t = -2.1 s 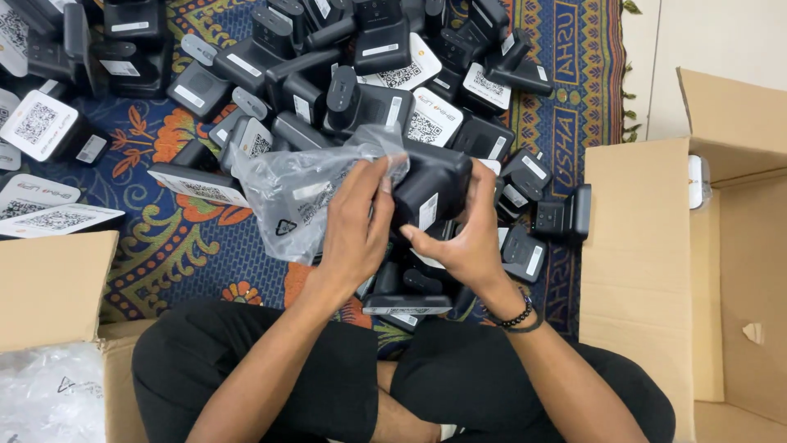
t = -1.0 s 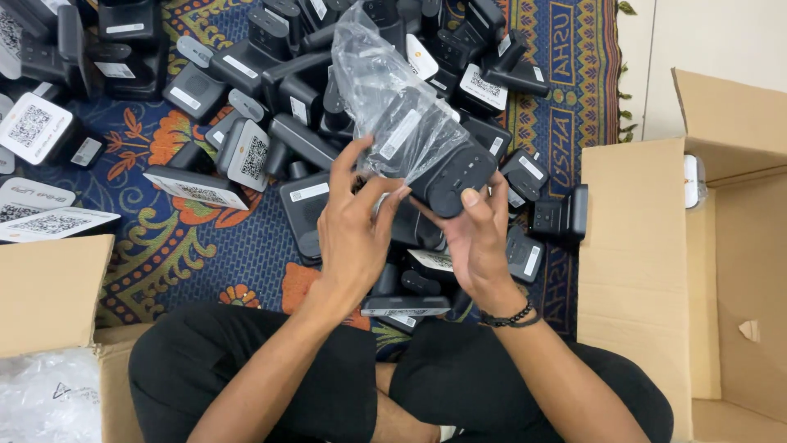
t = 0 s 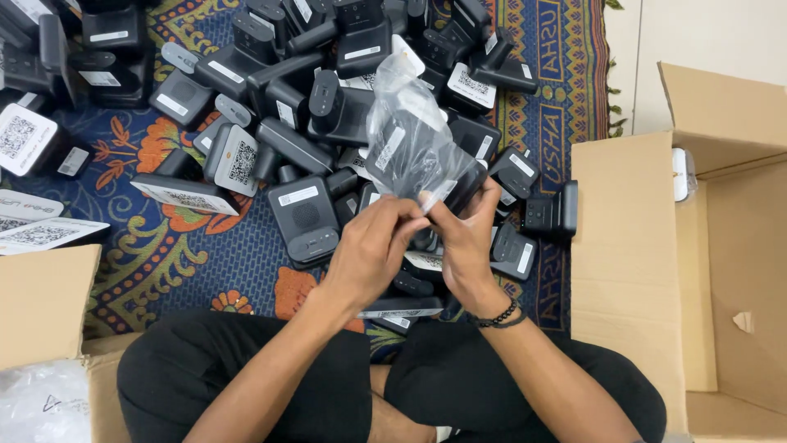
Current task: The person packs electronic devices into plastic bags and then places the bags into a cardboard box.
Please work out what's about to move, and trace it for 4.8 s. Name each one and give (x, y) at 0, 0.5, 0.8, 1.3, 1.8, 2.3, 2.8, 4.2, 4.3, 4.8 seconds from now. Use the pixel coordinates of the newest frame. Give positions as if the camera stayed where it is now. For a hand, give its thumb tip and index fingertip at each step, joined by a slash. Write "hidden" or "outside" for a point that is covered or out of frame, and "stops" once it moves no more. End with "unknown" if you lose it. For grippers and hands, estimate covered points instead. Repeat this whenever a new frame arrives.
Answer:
black QR speaker device: (424, 162) (395, 191) (376, 184) (372, 178) (345, 176) (363, 168) (334, 150) (362, 162) (355, 163) (355, 164)
clear plastic bag: (412, 135) (393, 183) (395, 184) (391, 196) (356, 204) (376, 185) (338, 150) (357, 156) stops
left hand: (421, 225)/(413, 211) (456, 294)/(463, 279) (456, 274)/(458, 261) (325, 169)/(358, 156) (279, 171)/(340, 153) (344, 184)/(363, 161) (344, 168)/(335, 147) (345, 181)/(346, 157) (336, 181)/(338, 157) (348, 182)/(348, 161)
right hand: (426, 197)/(462, 170) (410, 215)/(439, 178) (436, 188)/(437, 172) (428, 201)/(426, 167) (393, 226)/(390, 194) (400, 223)/(404, 193) (415, 228)/(408, 180) (409, 222)/(412, 213) (389, 230)/(393, 217) (413, 222)/(401, 218)

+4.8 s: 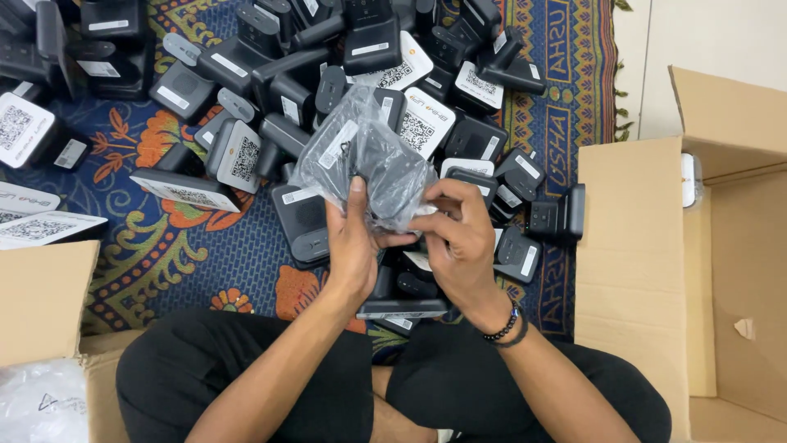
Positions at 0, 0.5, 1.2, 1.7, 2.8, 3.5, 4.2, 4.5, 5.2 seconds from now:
black QR speaker device: (365, 164) (386, 168) (411, 182) (488, 178) outside (772, 193) outside outside outside
clear plastic bag: (365, 160) (381, 168) (411, 172) (489, 176) outside (772, 195) outside outside outside
left hand: (358, 181)/(358, 160) (364, 182)/(354, 158) (407, 208)/(402, 177) (428, 223)/(425, 174) (748, 261)/(775, 196) (709, 243)/(715, 199) (707, 250)/(708, 201) (714, 250)/(721, 196) (703, 255)/(719, 206)
right hand: (423, 223)/(411, 219) (412, 243)/(405, 232) (414, 226)/(420, 206) (433, 234)/(491, 139) outside (710, 184)/(747, 195) (740, 185)/(733, 178) (730, 203)/(720, 190) (737, 192)/(746, 185)

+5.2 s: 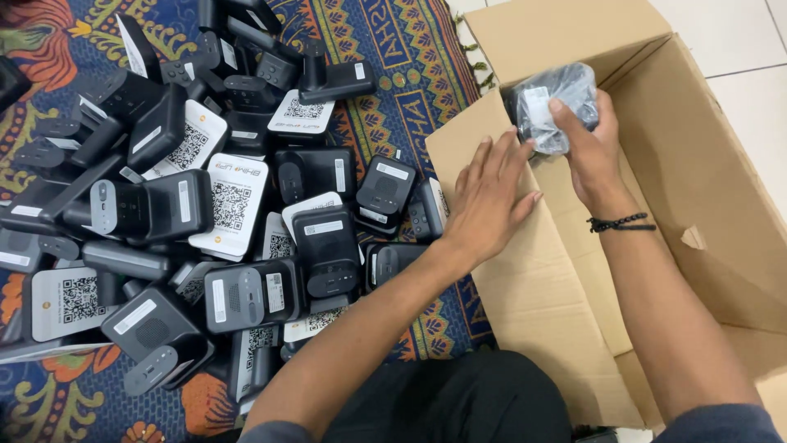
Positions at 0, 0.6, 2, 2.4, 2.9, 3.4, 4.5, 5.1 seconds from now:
black QR speaker device: (556, 108) (570, 111) (676, 72) (686, 87) (681, 77) (681, 77) hidden hidden
clear plastic bag: (556, 108) (579, 111) (680, 74) (693, 89) (688, 81) (688, 81) hidden hidden
bagged device with white QR face: (524, 121) (524, 121) (608, 109) (609, 122) (584, 94) stops
left hand: (539, 200)/(526, 141) (539, 238)/(539, 186) (527, 251)/(553, 217) (520, 247)/(548, 221) (522, 239)/(550, 209) (402, 204)/(403, 169) outside outside
right hand: (550, 110)/(565, 93) (526, 146)/(602, 113) (590, 134)/(641, 112) (592, 141)/(642, 138) (567, 155)/(628, 148) (477, 146)/(505, 130) outside outside

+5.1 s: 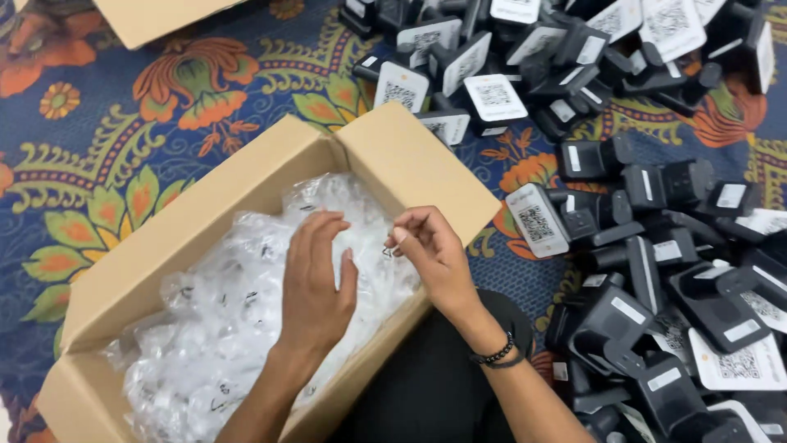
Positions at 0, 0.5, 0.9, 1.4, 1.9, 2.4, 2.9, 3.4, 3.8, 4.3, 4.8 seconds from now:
clear plastic bag: hidden (313, 263) (345, 238) (572, 235) outside (717, 330) (721, 330) (729, 335) (734, 335) (741, 325) (715, 316)
black QR speaker device: (668, 394) (668, 394) (668, 394) (668, 394) (668, 394) (668, 394) (668, 394) (638, 354) (732, 438) (711, 433) (687, 380)
left hand: (349, 255)/(343, 224) (268, 252)/(234, 233) (281, 213)/(279, 217) (534, 181)/(531, 169) (780, 348)/outside (706, 376)/(731, 379) (685, 333)/(734, 343) (672, 320)/(744, 318) (676, 325)/(749, 324) (680, 370)/(768, 378) (680, 403)/(786, 415)
right hand: (403, 232)/(401, 224) (352, 280)/(358, 244) (401, 235)/(408, 215) (621, 247)/(640, 235) (743, 407)/outside (693, 388)/(716, 382) (720, 400)/(740, 403) (633, 390)/(703, 368) outside outside (674, 399)/(772, 414)

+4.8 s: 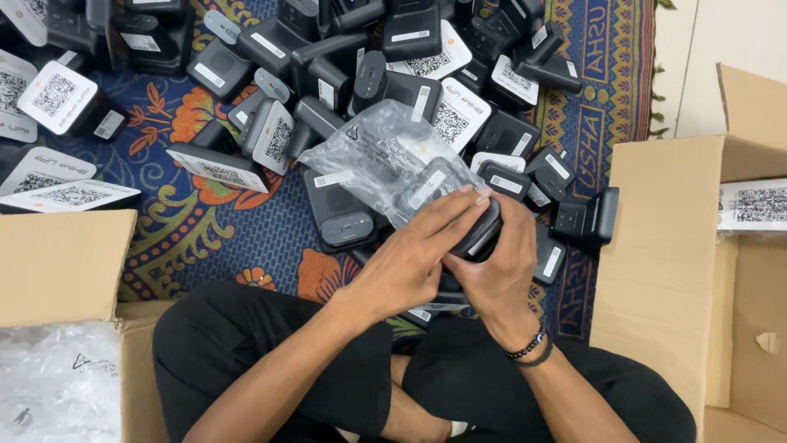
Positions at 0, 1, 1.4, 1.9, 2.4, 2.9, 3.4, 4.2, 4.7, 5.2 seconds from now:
clear plastic bag: (384, 162) (389, 163) (383, 153) (376, 161) (393, 155) (399, 153) (392, 174) (469, 127) (473, 141) (446, 199)
black QR speaker device: (450, 209) (522, 239) (462, 227) (455, 238) (440, 251) (443, 250) (443, 249) (457, 205) (465, 191) (453, 212)
left hand: (435, 255)/(486, 200) (400, 227)/(425, 150) (424, 241)/(453, 161) (448, 263)/(471, 194) (387, 198)/(401, 177) (424, 204)/(423, 194) (453, 230)/(448, 223) (420, 213)/(420, 201) (446, 243)/(443, 231) (450, 242)/(437, 225)
right hand: (443, 244)/(495, 195) (584, 254)/(532, 187) (494, 230)/(466, 198) (460, 222)/(450, 206) (449, 240)/(459, 186) (455, 234)/(462, 195) (459, 236)/(457, 199) (486, 226)/(519, 204) (487, 219)/(505, 183) (488, 223)/(487, 209)

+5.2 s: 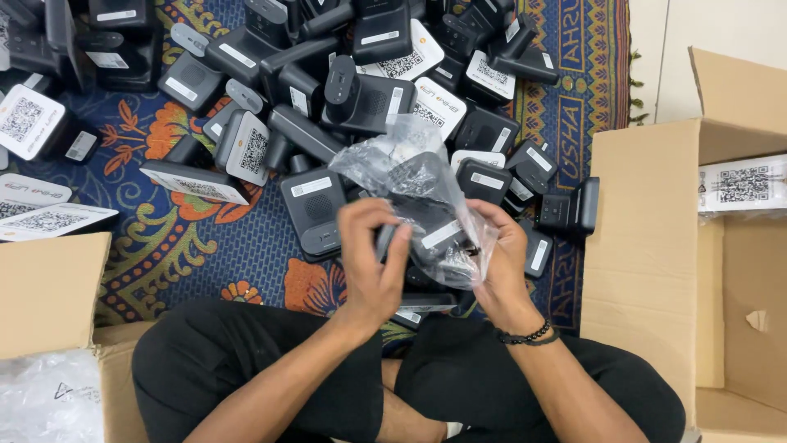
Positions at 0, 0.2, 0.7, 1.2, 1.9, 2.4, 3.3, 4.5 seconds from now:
clear plastic bag: (421, 197) (417, 202) (396, 191) (387, 178) (412, 170) (424, 190) (414, 215) (704, 229)
black QR speaker device: (428, 209) (420, 208) (393, 179) (391, 173) (414, 167) (422, 200) (420, 224) (706, 235)
left hand: (425, 240)/(410, 224) (401, 213)/(365, 185) (392, 211)/(399, 194) (407, 224)/(379, 174) (389, 213)/(398, 194) (396, 204)/(369, 165) (354, 194)/(380, 164) (682, 159)/(661, 169)
right hand: (466, 218)/(465, 203) (468, 221)/(470, 207) (443, 232)/(450, 240) (447, 277)/(450, 235) (430, 234)/(421, 204) (463, 204)/(501, 156) (467, 207)/(436, 204) (738, 262)/(720, 213)

